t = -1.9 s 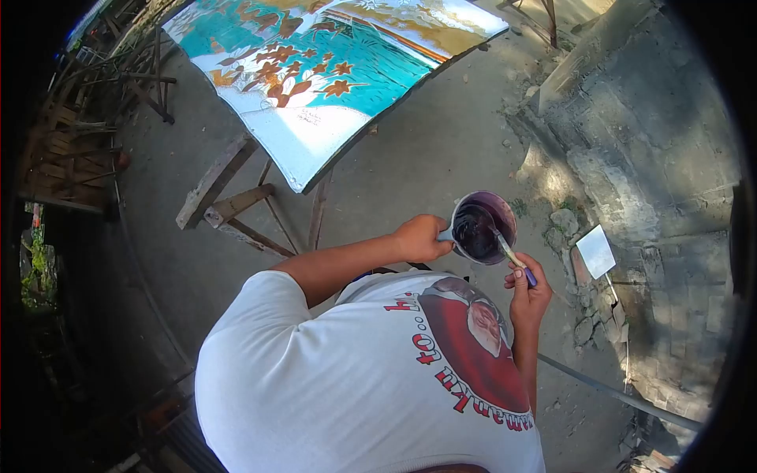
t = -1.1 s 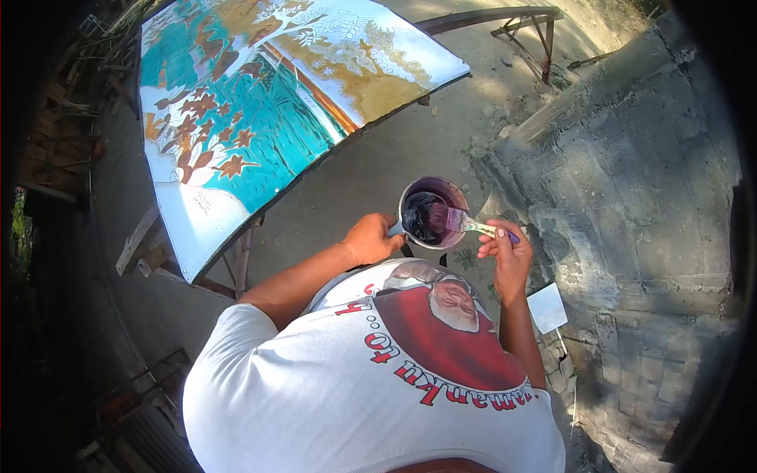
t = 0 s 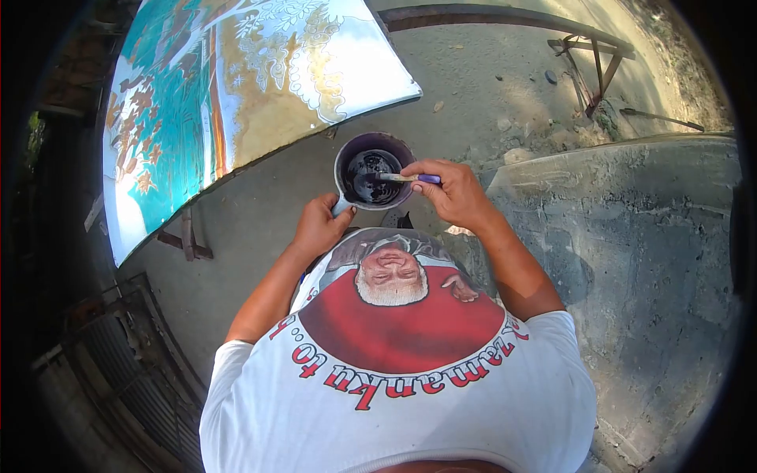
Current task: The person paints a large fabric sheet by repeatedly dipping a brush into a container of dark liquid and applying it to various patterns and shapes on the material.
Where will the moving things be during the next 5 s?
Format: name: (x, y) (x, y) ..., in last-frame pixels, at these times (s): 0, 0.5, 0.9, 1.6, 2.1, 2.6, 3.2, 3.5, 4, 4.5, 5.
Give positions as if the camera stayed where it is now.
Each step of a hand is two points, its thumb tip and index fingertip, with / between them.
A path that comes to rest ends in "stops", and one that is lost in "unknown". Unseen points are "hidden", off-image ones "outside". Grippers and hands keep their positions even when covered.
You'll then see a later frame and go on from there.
plastic dye dipper with blue handle: (375, 171) (331, 181) (290, 189) (289, 191) (295, 193) (285, 198) (280, 199) (280, 198) (282, 192) (282, 188) (290, 181)
flat paintbrush with purple-tipped handle: (400, 177) (410, 138) (427, 92) (404, 51) (381, 35) (370, 24) (351, 4) (356, 14) (353, 31) (352, 59) (298, 174)
left hand: (352, 208)/(340, 214) (314, 217)/(305, 223) (283, 225)/(275, 239) (297, 225)/(298, 239) (306, 227)/(306, 244) (296, 233)/(296, 249) (289, 234)/(287, 252) (289, 234)/(285, 252) (290, 229)/(287, 243) (284, 229)/(281, 239) (291, 223)/(287, 233)
right hand: (416, 181)/(409, 169) (462, 133)/(443, 133) (479, 90)/(460, 88) (430, 39)/(421, 41) (401, 21)/(395, 24) (379, 9)/(379, 14) outside (354, 6)/(355, 4) (354, 31)/(350, 28) (346, 53)/(346, 50) (307, 170)/(299, 164)

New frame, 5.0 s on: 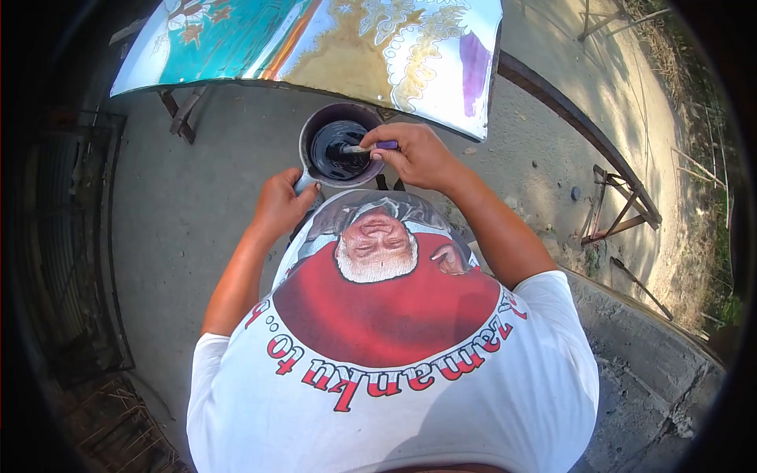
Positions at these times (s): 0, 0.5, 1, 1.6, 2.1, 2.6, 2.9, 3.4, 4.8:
plastic dye dipper with blue handle: (342, 144) (351, 142) (337, 152) (330, 159) (329, 157) (335, 153) (335, 148) (314, 158) (325, 155)
flat paintbrush with purple-tipped handle: (361, 148) (475, 105) (476, 53) (461, 94) (478, 90) (378, 139) (394, 123) (391, 91) (359, 144)
left hand: (314, 184)/(303, 190) (321, 179)/(309, 188) (320, 194)/(308, 207) (317, 200)/(307, 214) (314, 197)/(305, 209) (317, 192)/(308, 201) (317, 190)/(308, 199) (299, 196)/(293, 207) (307, 196)/(298, 205)
right hand: (373, 151)/(368, 140) (516, 113)/(503, 109) (502, 52)/(493, 52) (483, 66)/(476, 76) (498, 68)/(492, 77) (391, 124)/(385, 125) (431, 106)/(418, 109) (425, 73)/(417, 80) (375, 128)/(368, 131)

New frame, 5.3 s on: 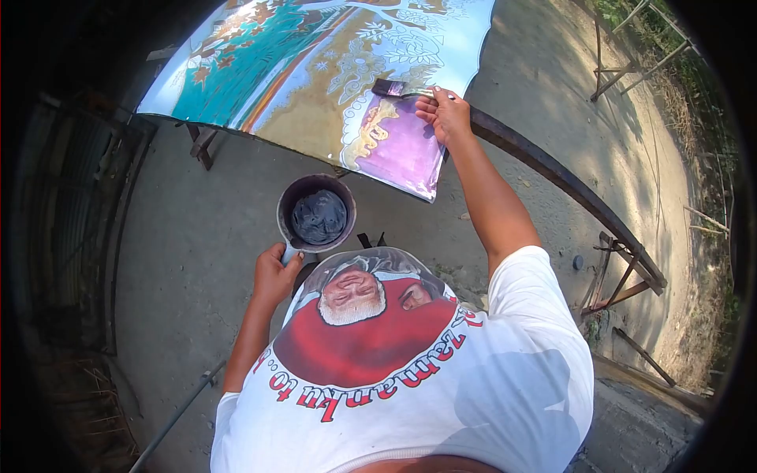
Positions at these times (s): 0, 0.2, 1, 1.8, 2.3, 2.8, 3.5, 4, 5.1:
plastic dye dipper with blue handle: (317, 213) (314, 216) (317, 215) (322, 212) (312, 219) (296, 227) (293, 238) (297, 241) (304, 225)
flat paintbrush with purple-tipped handle: (410, 91) (391, 127) (433, 150) (452, 115) (501, 92) (458, 78) (453, 52) (463, 70) (445, 80)
left hand: (300, 252)/(291, 261) (298, 255)/(290, 264) (297, 254)/(288, 263) (299, 251)/(286, 261) (295, 260)/(282, 272) (290, 269)/(283, 284) (291, 283)/(286, 298) (293, 285)/(289, 298) (293, 277)/(283, 293)
right hand: (434, 86)/(427, 89) (419, 103)/(411, 110) (454, 130)/(446, 135) (481, 113)/(473, 114) (521, 92)/(516, 93) (482, 73)/(472, 73) (473, 47)/(464, 51) (488, 58)/(480, 63) (473, 73)/(463, 74)

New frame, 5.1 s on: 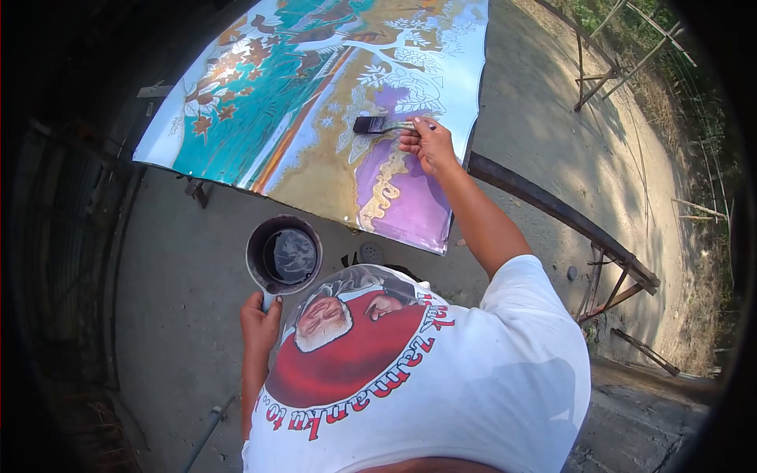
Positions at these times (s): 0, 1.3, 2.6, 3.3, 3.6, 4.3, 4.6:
plastic dye dipper with blue handle: (284, 254) (283, 265) (283, 261) (282, 260) (283, 255) (279, 261) (277, 279)
flat paintbrush with purple-tipped handle: (392, 125) (361, 168) (379, 102) (381, 138) (299, 241) (360, 85) (371, 54)
left hand: (277, 296)/(269, 309) (278, 306)/(270, 320) (280, 303)/(273, 319) (277, 301)/(268, 316) (276, 298)/(269, 313) (280, 303)/(273, 321) (284, 321)/(282, 338)
right hand: (414, 116)/(406, 118) (388, 145)/(379, 152) (396, 90)/(390, 95) (404, 110)/(399, 117) (302, 229)/(300, 227) (378, 71)/(373, 76) (387, 41)/(384, 46)

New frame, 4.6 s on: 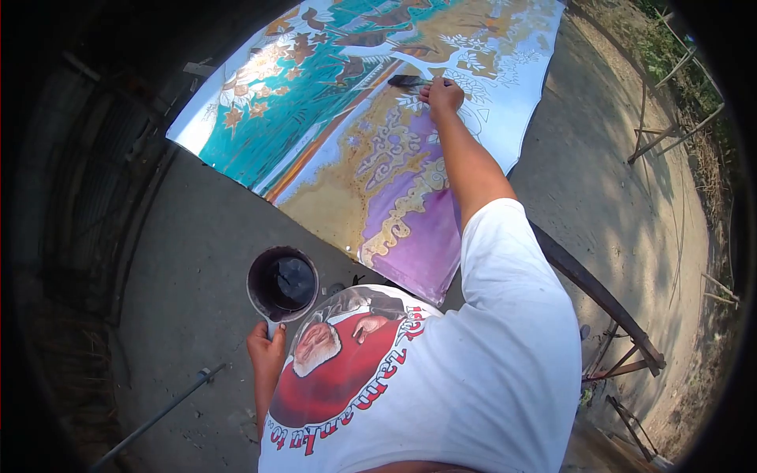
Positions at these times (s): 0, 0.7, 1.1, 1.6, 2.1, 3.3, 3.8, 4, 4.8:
flat paintbrush with purple-tipped handle: (418, 82) (406, 88) (382, 114) (363, 146) (374, 154) (367, 143) (350, 171) (323, 191) (317, 196)
left hand: (280, 322)/(276, 336) (278, 325)/(273, 338) (274, 320)/(267, 335) (266, 319)/(259, 333) (264, 317)/(256, 329) (267, 310)/(258, 322) stops
right hand: (436, 72)/(432, 76) (426, 75)/(422, 80) (404, 98)/(399, 105) (382, 129)/(376, 136) (398, 137)/(391, 142) (386, 131)/(381, 134) (373, 154)/(369, 160) (348, 171)/(343, 179) (343, 171)/(339, 179)

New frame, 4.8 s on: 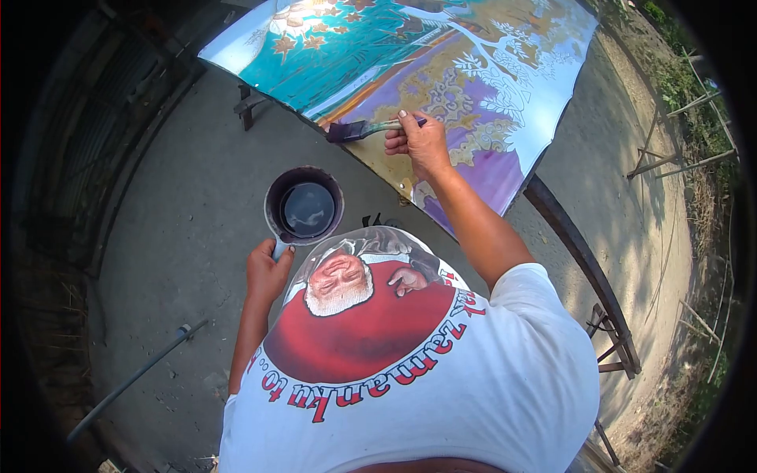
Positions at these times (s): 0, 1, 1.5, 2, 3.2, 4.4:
flat paintbrush with purple-tipped handle: (371, 127) (354, 171) (371, 146) (346, 113) (385, 93) (395, 92)
left hand: (289, 246)/(278, 258) (299, 240)/(291, 247) (299, 240)/(290, 249) (295, 245)/(287, 254) (297, 250)/(289, 261) (299, 254)/(291, 264)
right hand: (405, 107)/(396, 115) (370, 171)/(361, 167) (394, 141)/(387, 135) (364, 113)/(354, 107) (402, 93)/(395, 86) (404, 96)/(401, 87)

